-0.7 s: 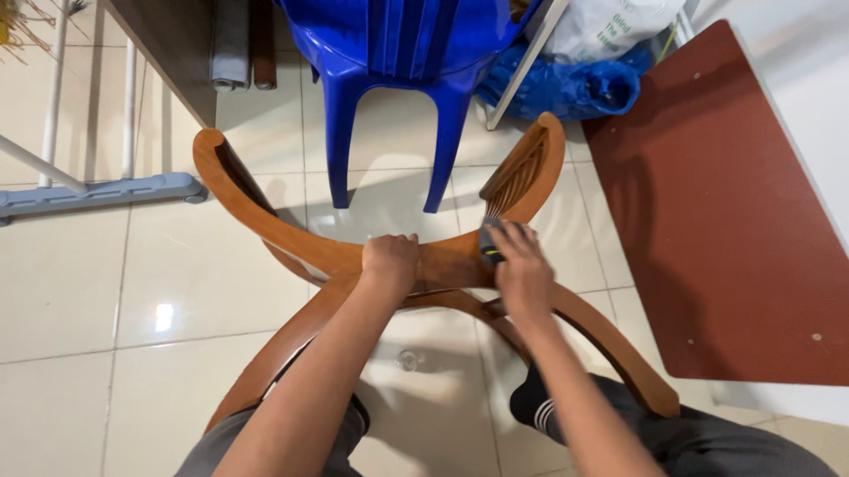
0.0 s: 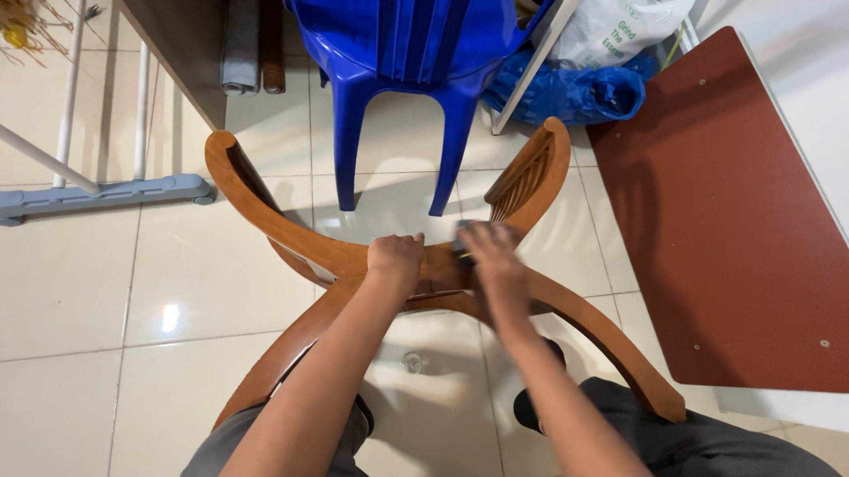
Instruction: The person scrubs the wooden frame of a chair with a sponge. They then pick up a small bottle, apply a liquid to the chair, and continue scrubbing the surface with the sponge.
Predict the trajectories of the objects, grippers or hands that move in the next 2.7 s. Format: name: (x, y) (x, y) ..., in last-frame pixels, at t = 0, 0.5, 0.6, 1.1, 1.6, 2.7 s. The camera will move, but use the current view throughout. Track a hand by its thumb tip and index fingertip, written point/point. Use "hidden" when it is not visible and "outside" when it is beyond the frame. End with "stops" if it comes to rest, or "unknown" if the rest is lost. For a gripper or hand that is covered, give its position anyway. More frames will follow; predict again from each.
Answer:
dark gray sponge with yellow stripe: (467, 245) (499, 258) (488, 245) (503, 258) (456, 294) (440, 266)
left hand: (401, 282)/(419, 234) (418, 174)/(388, 242) (403, 162)/(390, 239) (411, 162)/(390, 233) (412, 168)/(391, 235) (385, 153)/(429, 204)
right hand: (491, 258)/(462, 226) (519, 281)/(498, 244) (504, 268)/(483, 229) (525, 277)/(498, 248) (475, 311)/(442, 297) (464, 290)/(432, 264)

